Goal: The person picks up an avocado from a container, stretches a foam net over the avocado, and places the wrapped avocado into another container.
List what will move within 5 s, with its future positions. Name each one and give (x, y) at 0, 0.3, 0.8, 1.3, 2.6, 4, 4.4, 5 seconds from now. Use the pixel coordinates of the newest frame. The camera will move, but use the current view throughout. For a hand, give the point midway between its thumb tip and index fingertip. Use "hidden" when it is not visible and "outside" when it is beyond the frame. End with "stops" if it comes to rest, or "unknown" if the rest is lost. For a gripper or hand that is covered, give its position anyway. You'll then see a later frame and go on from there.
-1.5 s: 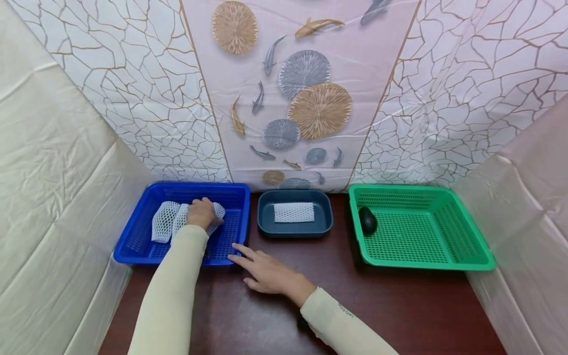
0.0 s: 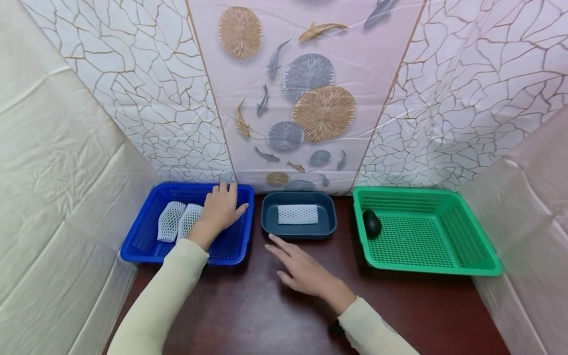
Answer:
dark green avocado: (372, 224) (372, 224) (372, 224) (372, 224) (372, 224) (372, 221) (378, 217) (379, 213)
left hand: (247, 194) (260, 197) (281, 216) (295, 232) (290, 235) stops
right hand: (277, 257) (298, 251) (334, 238) (367, 215) (380, 208) (378, 216) (382, 211) (380, 209)

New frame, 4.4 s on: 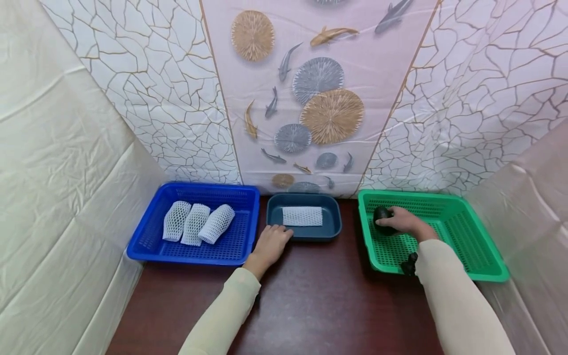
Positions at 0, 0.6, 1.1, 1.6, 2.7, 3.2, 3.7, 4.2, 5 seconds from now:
dark green avocado: (384, 220) (386, 217) (378, 216) (360, 226) (328, 263) (327, 270) stops
right hand: (387, 214) (386, 213) (377, 213) (358, 224) (330, 262) (330, 268) (329, 269) (328, 267) (329, 263)

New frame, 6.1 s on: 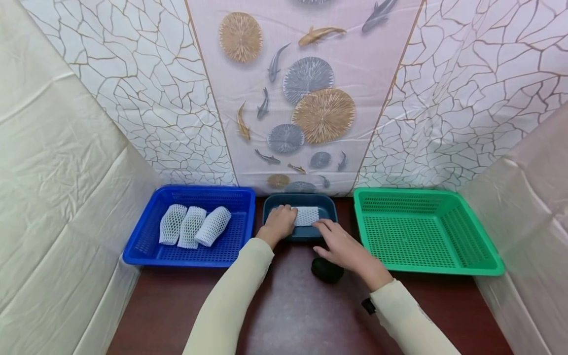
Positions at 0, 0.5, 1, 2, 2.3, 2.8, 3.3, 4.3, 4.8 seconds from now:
white foam net sleeve: (301, 216) (301, 216) (302, 216) (307, 210) (308, 209) (309, 215) (310, 222) (311, 236) (309, 239)
left hand: (300, 215) (296, 220) (298, 217) (300, 208) (300, 209) (303, 212) (306, 215) stops
right hand: (317, 235) (316, 230) (317, 229) (327, 213) (328, 212) (327, 213) (326, 217) (325, 229) (326, 240)

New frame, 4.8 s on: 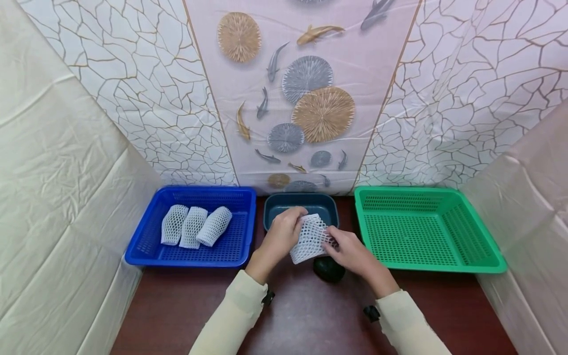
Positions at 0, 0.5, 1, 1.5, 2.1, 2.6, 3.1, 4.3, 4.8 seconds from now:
left hand: (311, 216) (320, 228) (319, 228) (310, 223) (316, 228) (324, 243) (317, 239) (303, 238) (302, 238)
right hand: (327, 239) (327, 234) (326, 234) (328, 244) (328, 238) (327, 241) (333, 237) (334, 264) (335, 265)

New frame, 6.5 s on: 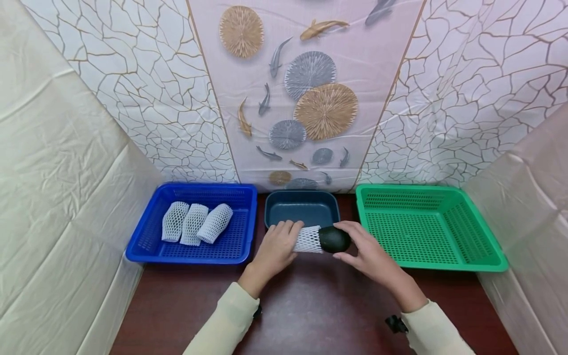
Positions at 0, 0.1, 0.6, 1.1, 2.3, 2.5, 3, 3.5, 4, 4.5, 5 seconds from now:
dark green avocado: (334, 240) (333, 240) (327, 240) (327, 242) (322, 248) (320, 247) (319, 246) (316, 247) (299, 236) (268, 211) (243, 202)
white foam net sleeve: (306, 240) (307, 241) (312, 241) (315, 243) (317, 248) (316, 247) (317, 246) (316, 247) (301, 236) (270, 211) (244, 202)
left hand: (306, 234) (307, 235) (314, 238) (321, 241) (326, 243) (320, 244) (319, 245) (319, 243) (304, 234) (272, 210) (249, 200)
right hand: (339, 239) (338, 240) (333, 241) (334, 242) (328, 245) (332, 243) (332, 242) (324, 244) (324, 235) (305, 240) (278, 248)

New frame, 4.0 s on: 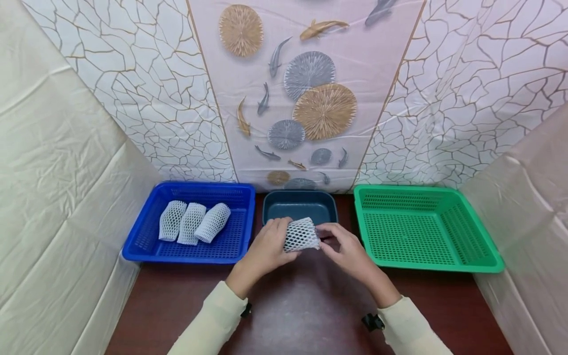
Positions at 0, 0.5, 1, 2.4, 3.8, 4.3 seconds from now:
dark green avocado: (297, 236) (266, 211) (241, 201) (235, 211) (235, 217) (234, 217)
white foam net sleeve: (299, 236) (268, 211) (242, 201) (236, 211) (235, 217) (234, 217)
left hand: (301, 234) (270, 210) (247, 199) (242, 208) stops
right hand: (322, 235) (303, 240) (275, 247) (250, 264) (250, 265) (253, 262)

